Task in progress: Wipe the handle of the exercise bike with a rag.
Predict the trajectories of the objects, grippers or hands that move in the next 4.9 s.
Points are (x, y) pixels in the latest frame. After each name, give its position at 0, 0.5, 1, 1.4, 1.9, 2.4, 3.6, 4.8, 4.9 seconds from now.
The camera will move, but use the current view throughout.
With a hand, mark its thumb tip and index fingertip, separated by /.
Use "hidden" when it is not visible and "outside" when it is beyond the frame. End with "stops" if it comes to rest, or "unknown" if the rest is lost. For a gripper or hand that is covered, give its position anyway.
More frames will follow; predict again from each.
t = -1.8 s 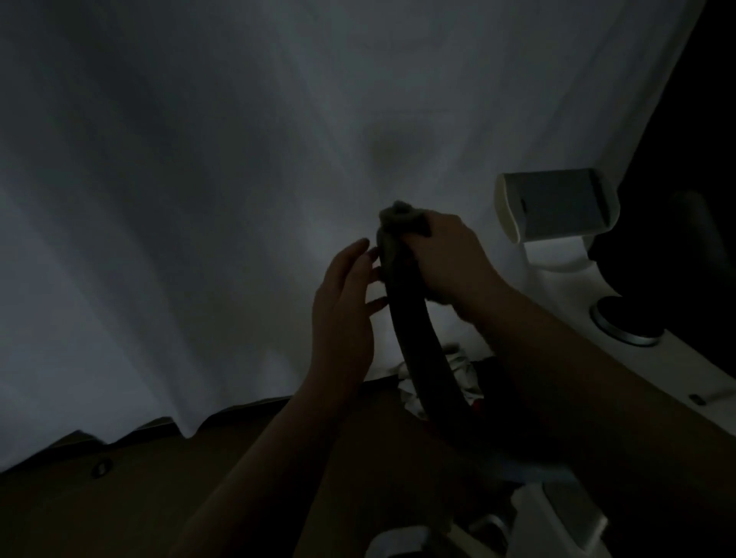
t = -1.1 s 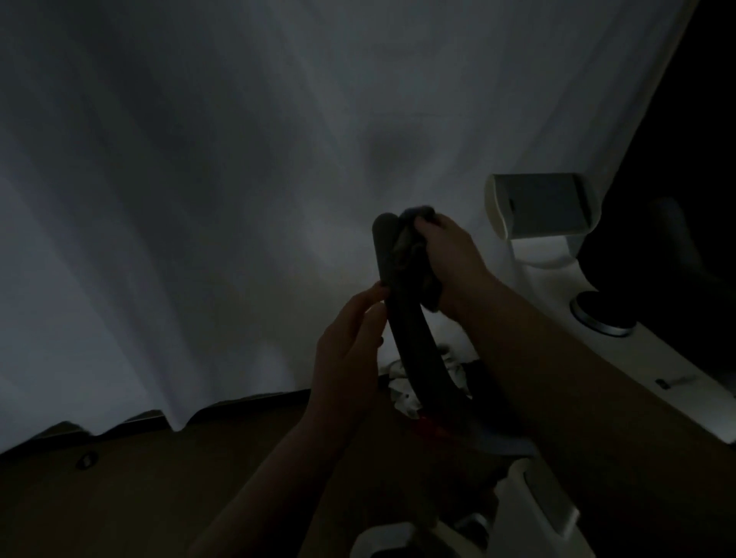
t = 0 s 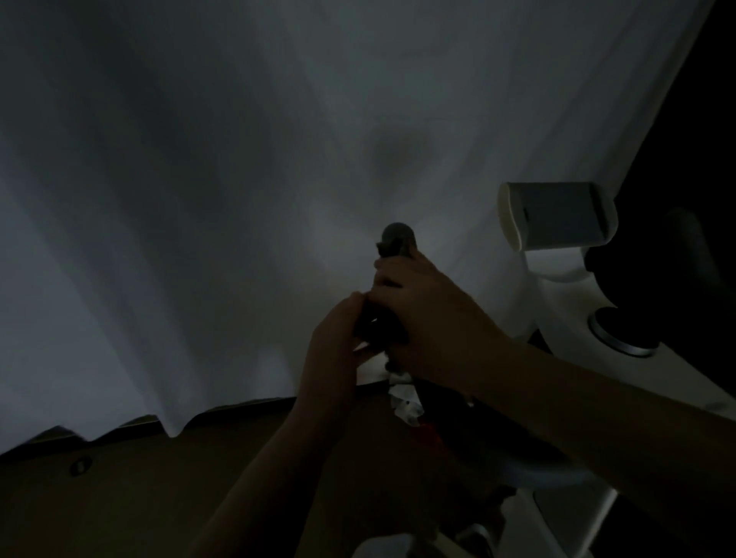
dark gray rag: (379, 316) (383, 259) (424, 265) (420, 269) (435, 311) (412, 265) (485, 423) (643, 448) (653, 427)
left hand: (366, 299)/(386, 298) (378, 301)/(395, 287) (384, 306)/(406, 285) (387, 292)/(405, 279) (389, 298)/(407, 285) (389, 314)/(400, 289) (465, 445)/(478, 402) (535, 462)/(548, 451) (533, 463)/(547, 450)
right hand: (381, 342)/(376, 312) (376, 262)/(370, 253) (431, 246)/(428, 252) (428, 247)/(412, 259) (406, 273)/(398, 289) (399, 261)/(416, 219) (455, 440)/(466, 382) (616, 445)/(625, 440) (634, 426)/(644, 428)

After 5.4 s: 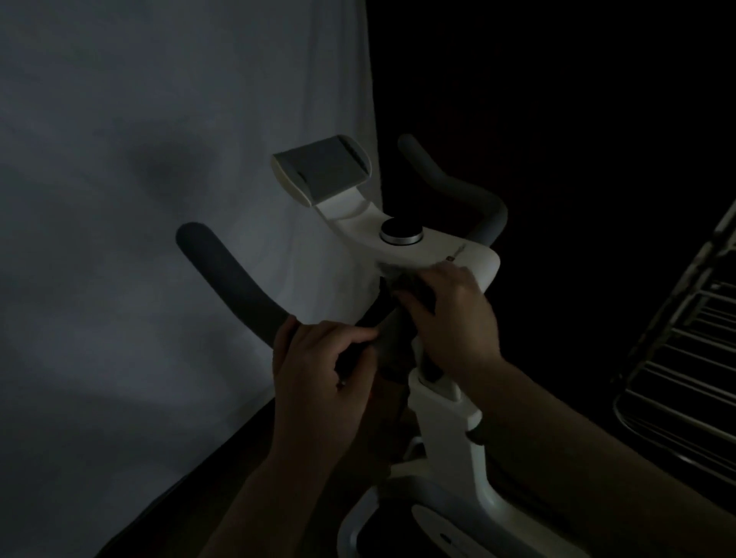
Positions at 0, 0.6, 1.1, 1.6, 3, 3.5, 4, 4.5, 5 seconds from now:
dark gray rag: (408, 285) (459, 291) (405, 293) (346, 330) (318, 345) (306, 350) (257, 308) (210, 256) (175, 252)
left hand: (372, 344)/(378, 332) (372, 341)/(381, 334) (369, 345)/(375, 333) (328, 359)/(283, 311) (301, 361)/(281, 319) (262, 357)/(259, 322) (228, 302)/(225, 283) (192, 275)/(205, 249) (157, 257)/(187, 246)
right hand: (404, 287)/(407, 276) (446, 298)/(447, 290) (400, 310)/(404, 300) (327, 320)/(346, 329) (292, 356)/(289, 319) (296, 374)/(299, 320) (259, 325)/(266, 281) (205, 257)/(217, 215) (149, 233)/(167, 226)

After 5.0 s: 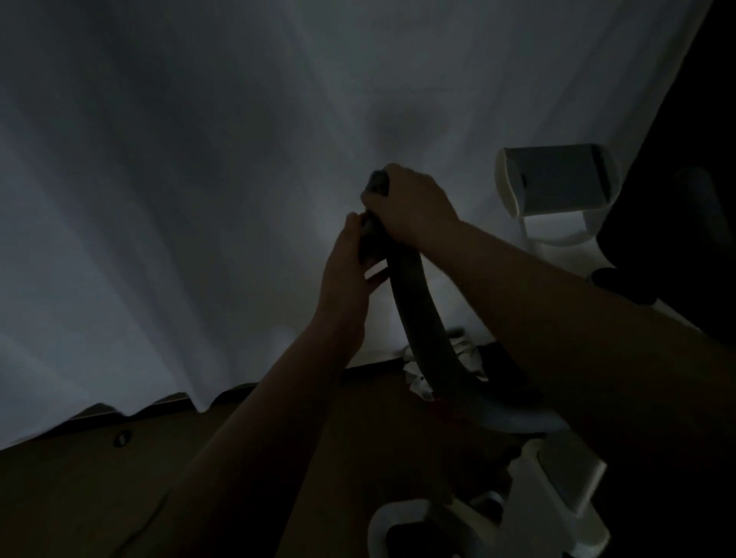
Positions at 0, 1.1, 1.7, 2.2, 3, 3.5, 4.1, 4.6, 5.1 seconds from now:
dark gray rag: (374, 213) (367, 193) (379, 190) (374, 199) (390, 255) (402, 273) (465, 372) (597, 374) (594, 386)
left hand: (360, 216)/(386, 214) (385, 260)/(400, 238) (389, 268)/(396, 240) (391, 273)/(398, 247) (390, 320)/(408, 307) (389, 327)/(403, 319) (434, 357)/(463, 350) (527, 380)/(546, 399) (571, 382)/(566, 383)
right hand: (362, 190)/(378, 187) (370, 172)/(372, 191) (390, 173)/(384, 188) (382, 178)/(381, 188) (378, 252)/(413, 223) (384, 262)/(406, 258) (432, 389)/(459, 365) (590, 388)/(616, 363) (590, 400)/(602, 365)

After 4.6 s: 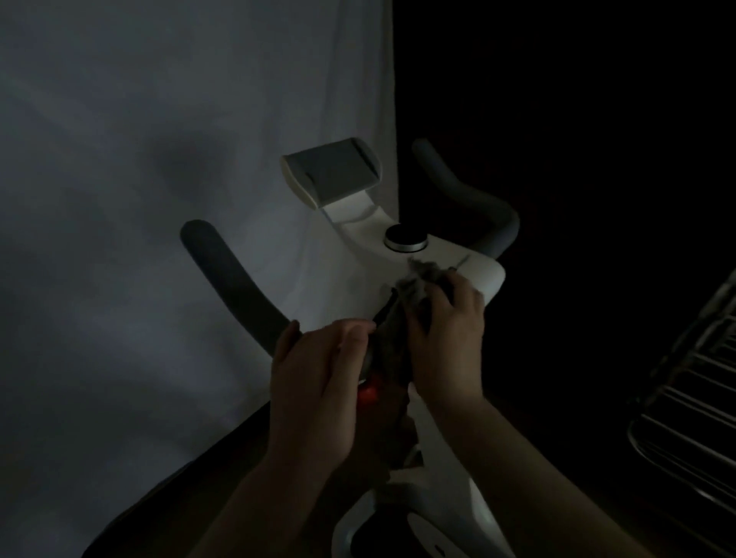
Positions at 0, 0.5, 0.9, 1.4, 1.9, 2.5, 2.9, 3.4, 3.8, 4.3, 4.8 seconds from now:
dark gray rag: (409, 301) (411, 311) (373, 323) (387, 316) (401, 309) (312, 342) (328, 349) (345, 339) (342, 337) (397, 306) (426, 306)
left hand: (352, 324)/(377, 333) (384, 311)/(389, 316) (351, 308)/(348, 321) (354, 322)/(357, 332) (371, 315)/(374, 320) (297, 347)/(280, 319) (297, 361)/(295, 320) (295, 359)/(298, 326) (302, 347)/(306, 326) (331, 351)/(336, 335) (352, 350)/(352, 333)
right hand: (409, 313)/(417, 288) (411, 321)/(410, 294) (359, 341)/(353, 321) (383, 334)/(370, 306) (397, 330)/(387, 301) (296, 354)/(306, 332) (330, 354)/(325, 325) (345, 339)/(340, 313) (330, 368)/(320, 331) (380, 337)/(386, 299) (419, 336)/(434, 277)

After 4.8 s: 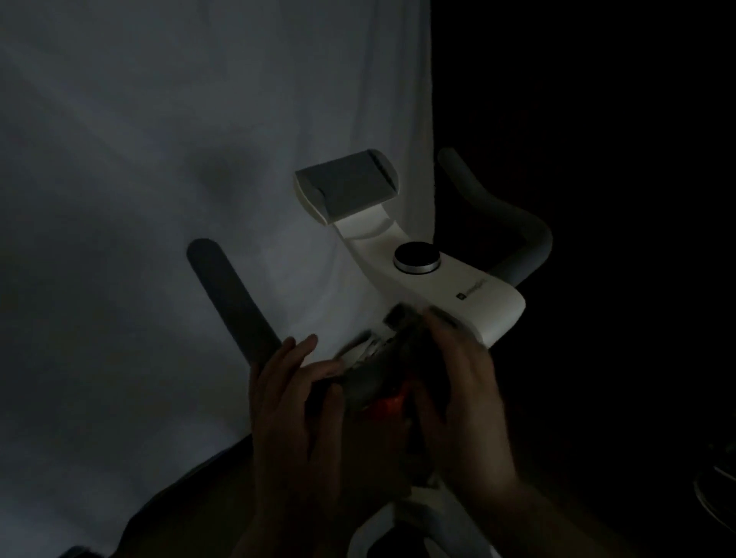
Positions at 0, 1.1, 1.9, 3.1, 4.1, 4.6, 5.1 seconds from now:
dark gray rag: (417, 342) (360, 372) (279, 345) (190, 263) (406, 348) (493, 330) (481, 296)
left hand: (332, 385)/(339, 363) (316, 407)/(282, 365) (256, 367)/(245, 325) (169, 298)/(168, 257) (338, 376)/(366, 365) (434, 344)/(447, 316) (442, 308)/(446, 290)
right hand: (408, 373)/(428, 310) (352, 375)/(343, 340) (251, 338)/(266, 306) (194, 286)/(185, 225) (390, 354)/(417, 321) (479, 335)/(520, 302) (468, 289)/(489, 265)

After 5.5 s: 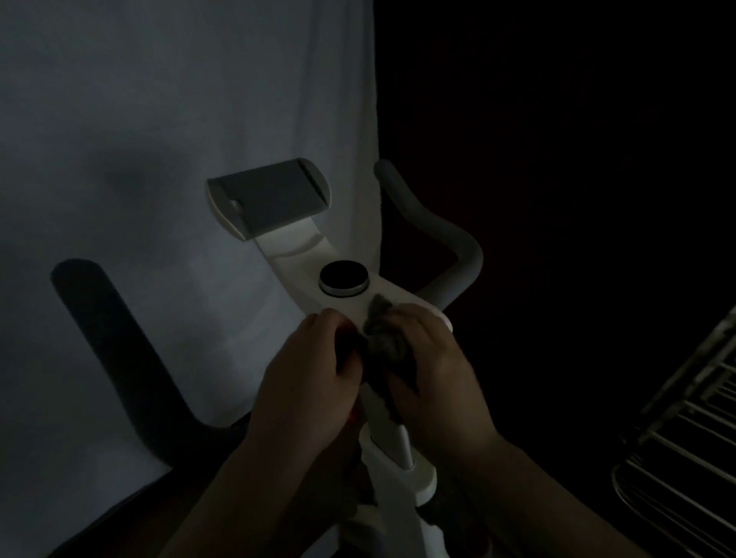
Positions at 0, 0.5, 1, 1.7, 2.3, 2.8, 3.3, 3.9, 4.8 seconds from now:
dark gray rag: (388, 339) (427, 348) (357, 320) (334, 293) (349, 293) (322, 288) (310, 278) (390, 326) (426, 308)
left hand: (365, 340)/(362, 332) (372, 345)/(373, 335) (347, 313)/(335, 287) (331, 315)/(313, 274) (329, 317)/(313, 290) (332, 315)/(315, 283) (328, 316)/(318, 296) (340, 319)/(339, 278) (406, 314)/(413, 296)
right hand: (376, 355)/(377, 316) (400, 350)/(431, 312) (358, 332)/(340, 309) (332, 302)/(310, 276) (346, 307)/(322, 272) (295, 270)/(283, 252) (304, 276)/(300, 246) (373, 335)/(377, 294) (407, 318)/(422, 266)

